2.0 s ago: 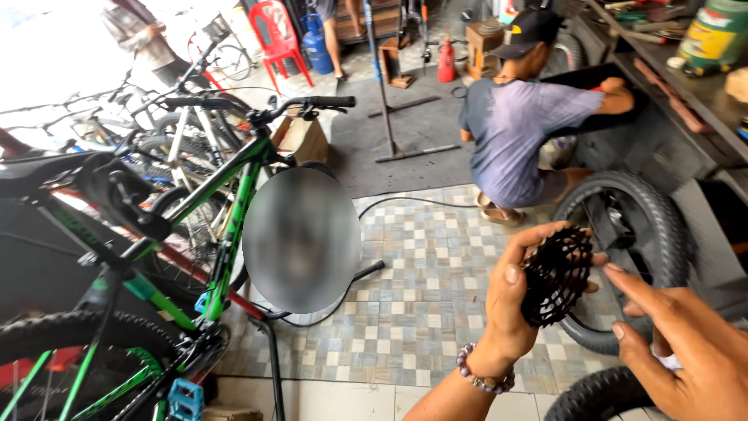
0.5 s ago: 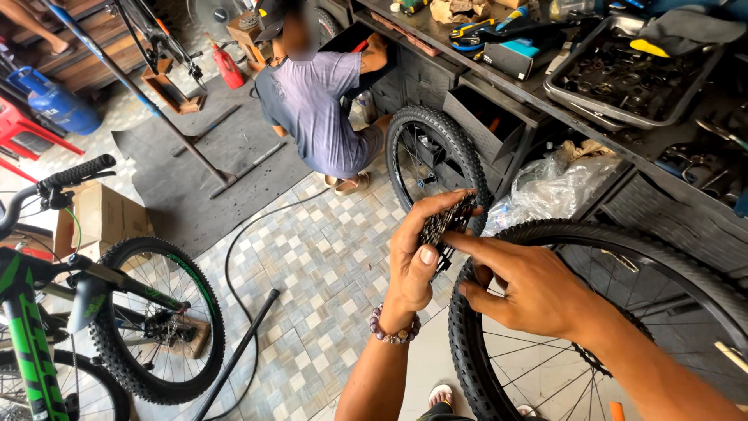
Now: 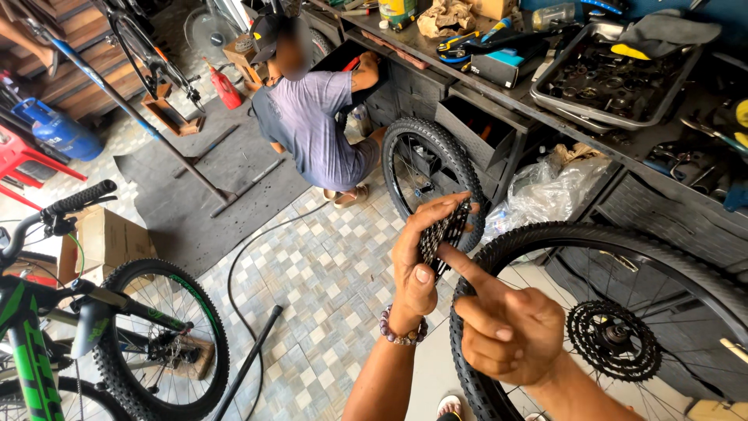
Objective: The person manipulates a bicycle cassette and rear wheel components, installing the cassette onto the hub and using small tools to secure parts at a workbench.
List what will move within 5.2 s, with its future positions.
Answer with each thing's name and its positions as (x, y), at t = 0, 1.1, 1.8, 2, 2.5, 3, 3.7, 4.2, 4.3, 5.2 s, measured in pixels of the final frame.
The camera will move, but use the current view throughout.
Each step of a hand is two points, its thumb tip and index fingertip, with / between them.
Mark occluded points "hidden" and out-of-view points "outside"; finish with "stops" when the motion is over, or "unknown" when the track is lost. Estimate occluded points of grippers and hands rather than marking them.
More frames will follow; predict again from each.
black bicycle cassette sprocket cluster: (444, 236) (486, 224) (488, 201) (495, 207) (508, 206) (626, 248) (687, 301) (686, 293) (677, 293) (638, 284)
left hand: (424, 266)/(452, 204) (476, 170)/(524, 186) (474, 209)/(510, 167) (477, 222)/(515, 174) (488, 223)/(517, 176) (602, 209)/(640, 202) (643, 247)/(717, 292) (644, 239)/(708, 276) (639, 238)/(700, 274) (593, 270)/(598, 263)
right hand: (512, 294)/(441, 252) (519, 263)/(478, 223) (549, 275)/(501, 210) (531, 279)/(482, 216) (495, 298)/(485, 224) outside outside outside outside (668, 312)/(672, 306)

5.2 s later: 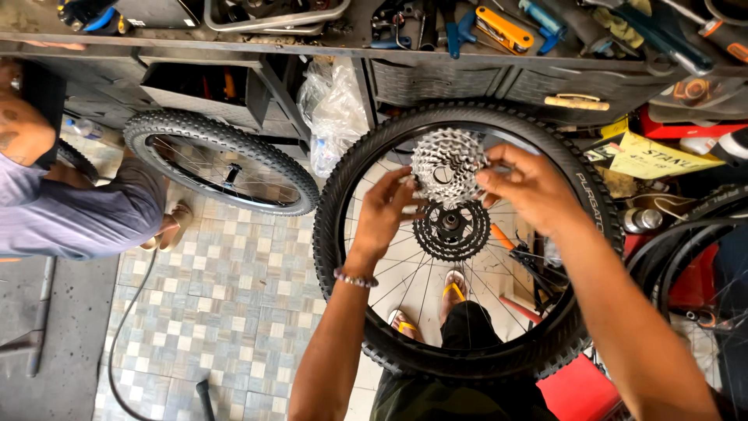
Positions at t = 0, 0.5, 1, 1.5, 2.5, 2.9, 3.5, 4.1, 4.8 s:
black bicycle cassette sprocket cluster: (449, 167) (453, 188) (452, 194) (452, 201) (440, 203) (448, 211) (452, 228) stops
left hand: (412, 183)/(413, 168) (415, 213)/(418, 201) (419, 226)/(414, 204) (411, 228)/(412, 212) (418, 224)/(413, 212) (436, 229)/(430, 224) (420, 256)/(412, 255) (439, 248)/(414, 245) (442, 243)/(422, 247)
right hand: (481, 178)/(481, 166) (485, 205)/(478, 192) (483, 215)/(480, 203) (481, 223)/(482, 210) (465, 225)/(478, 180) (453, 222)/(447, 193) (465, 239)/(454, 215) (463, 247)/(445, 218) (461, 247)/(446, 219)

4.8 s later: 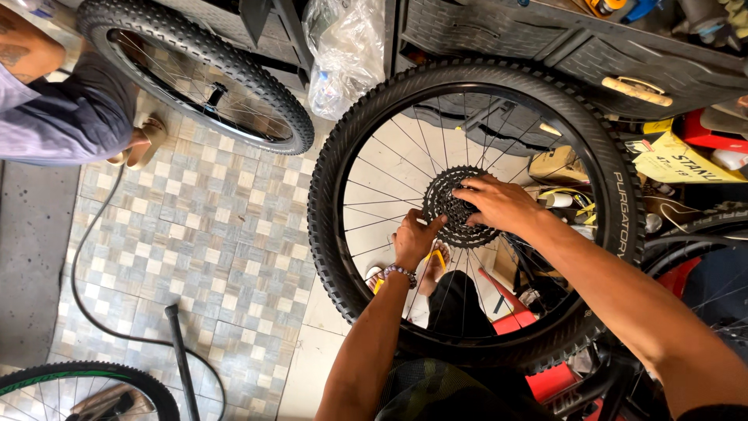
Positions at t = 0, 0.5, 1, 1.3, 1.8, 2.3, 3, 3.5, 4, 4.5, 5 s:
left hand: (447, 218)/(422, 217) (453, 226)/(426, 218) (455, 226)/(426, 215) (455, 225)/(426, 212) (452, 222)/(428, 210) (453, 222)/(429, 210) (447, 211)/(423, 210) (455, 217)/(427, 210) (450, 210)/(428, 211) (446, 199)/(426, 214) (452, 209)/(428, 209)
right hand: (469, 227)/(457, 193) (473, 230)/(455, 194) (475, 233)/(445, 197) (473, 232)/(444, 197) (466, 228)/(447, 190) (471, 225)/(448, 194) (495, 197)/(511, 180) (482, 214)/(502, 188) (484, 203)/(498, 192) (478, 202)/(489, 200) (479, 211)/(492, 167)

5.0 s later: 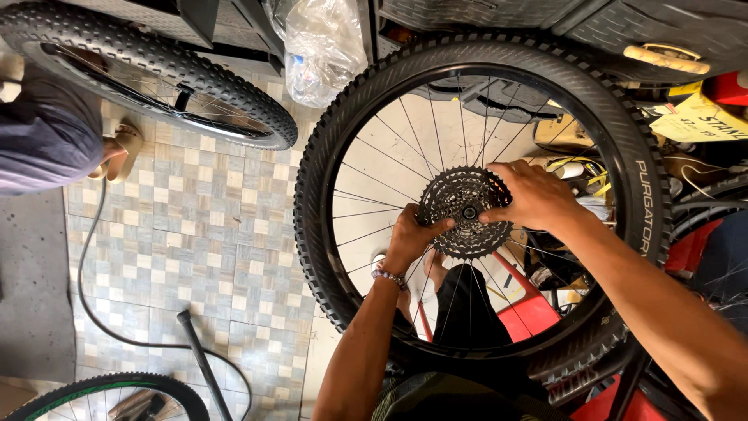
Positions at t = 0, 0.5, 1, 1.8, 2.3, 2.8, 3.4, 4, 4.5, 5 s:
black bicycle cassette sprocket cluster: (467, 212) (459, 208) (459, 207) (450, 214) (448, 213) (452, 215) (460, 206) (461, 202) (481, 230) (481, 230)
left hand: (452, 221)/(426, 218) (458, 226)/(423, 216) (458, 228)/(425, 218) (449, 240)/(420, 209) (458, 231)/(422, 212) (466, 244)/(426, 198) (472, 243)/(450, 193) (465, 241)/(451, 189) (409, 240)/(381, 199) (396, 233)/(381, 237)
right hand: (482, 222)/(494, 167) (472, 235)/(456, 199) (472, 234)/(456, 201) (470, 239)/(444, 198) (464, 239)/(443, 200) (475, 240)/(453, 194) (474, 236)/(460, 193) (470, 232)/(464, 195) (511, 185)/(534, 119) outside

